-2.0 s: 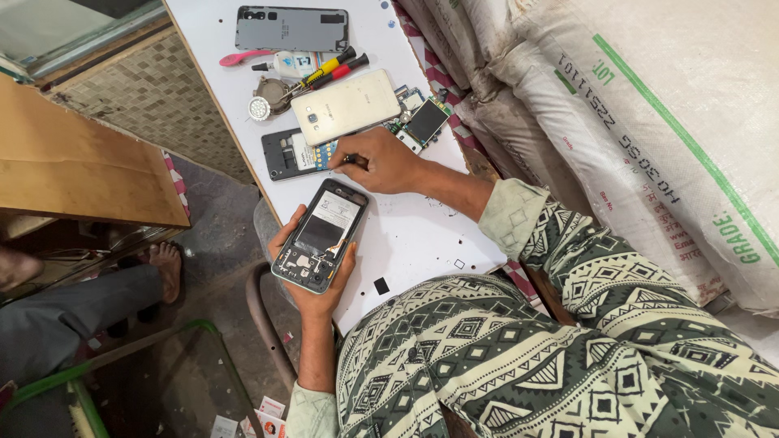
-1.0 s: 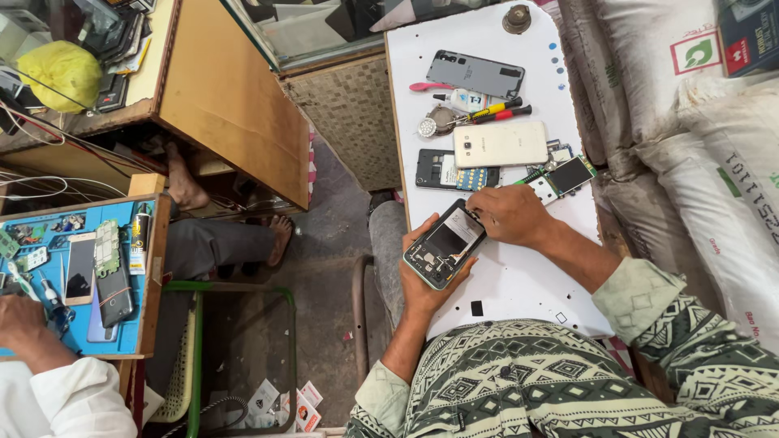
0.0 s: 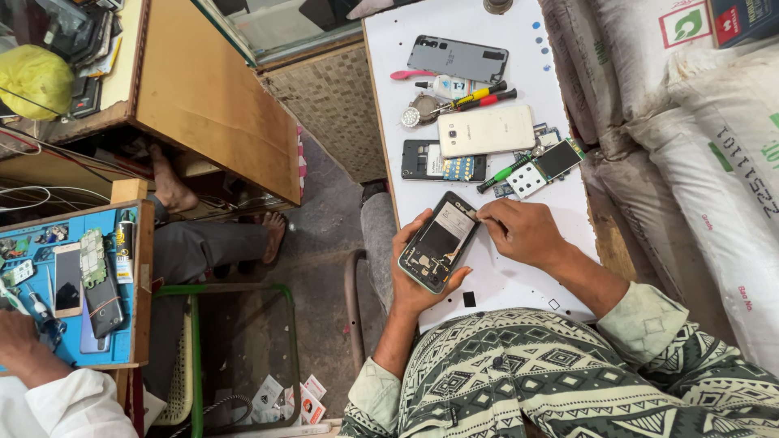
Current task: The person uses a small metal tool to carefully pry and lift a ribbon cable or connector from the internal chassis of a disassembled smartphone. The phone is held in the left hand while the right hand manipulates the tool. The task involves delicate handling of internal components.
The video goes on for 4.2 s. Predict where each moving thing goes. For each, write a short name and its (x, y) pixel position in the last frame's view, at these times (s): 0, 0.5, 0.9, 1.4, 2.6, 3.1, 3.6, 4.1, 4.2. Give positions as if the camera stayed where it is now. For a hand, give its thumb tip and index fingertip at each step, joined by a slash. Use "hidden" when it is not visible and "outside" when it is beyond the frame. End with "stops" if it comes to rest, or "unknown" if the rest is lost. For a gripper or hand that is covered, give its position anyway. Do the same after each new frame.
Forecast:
opened black smartphone with exposed battery: (439, 242) (434, 243) (420, 248) (419, 246) (452, 249) (446, 246) (450, 247) (452, 247) (456, 251)
small thin metal pry tool: (478, 218) (481, 222) (476, 205) (449, 198) (488, 224) (476, 211) stops
left hand: (470, 272)/(420, 221) (462, 274)/(415, 226) (444, 276)/(401, 235) (443, 273)/(401, 235) (477, 273)/(441, 243) (474, 272)/(436, 242) (475, 269)/(441, 245) (476, 271)/(440, 244) (472, 277)/(442, 248)
right hand: (486, 220)/(483, 215) (486, 224)/(484, 216) (474, 209)/(469, 202) (447, 206)/(442, 199) (492, 221)/(490, 218) (478, 216)/(477, 210) (480, 218)/(479, 214) stops

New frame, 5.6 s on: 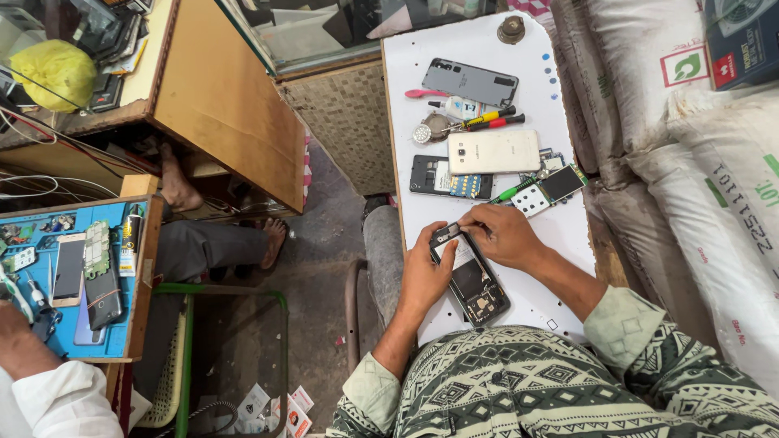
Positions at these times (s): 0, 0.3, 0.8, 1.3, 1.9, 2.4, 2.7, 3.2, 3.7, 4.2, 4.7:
small thin metal pry tool: (464, 229) (466, 232) (472, 241) (482, 256) (489, 270) (486, 265) (485, 263) (476, 241) (463, 221) (463, 219) (466, 228)
right hand: (466, 226)/(466, 221) (469, 230)/(468, 226) (476, 240)/(475, 236) (488, 259)/(485, 256) (494, 274)/(495, 268) (489, 273)/(487, 262) (488, 269)/(486, 260) (475, 245)/(477, 238) (465, 224)/(466, 219) (463, 224)/(465, 219) (469, 231)/(467, 224)

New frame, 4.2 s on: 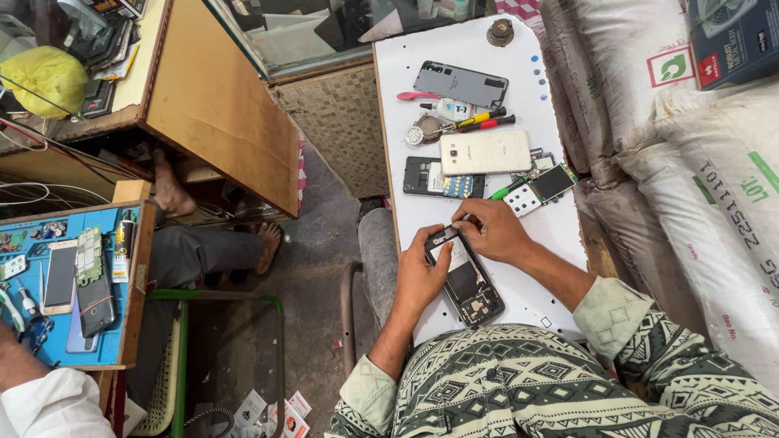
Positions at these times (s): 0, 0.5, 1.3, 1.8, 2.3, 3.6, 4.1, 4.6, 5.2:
small thin metal pry tool: (456, 220) (460, 229) (451, 221) (458, 230) (484, 270) (478, 254) stops
left hand: (451, 243)/(441, 227) (448, 244)/(439, 227) (446, 242)/(437, 226) (445, 242)/(435, 225) (445, 243)/(435, 227) (454, 246)/(430, 220) (454, 246)/(431, 219) (455, 249)/(431, 219) (431, 237)/(420, 224)
right hand: (457, 225)/(459, 219) (462, 231)/(461, 225) (455, 225)/(452, 220) (463, 232)/(461, 227) (489, 271)/(487, 269) (480, 259)/(479, 254) stops

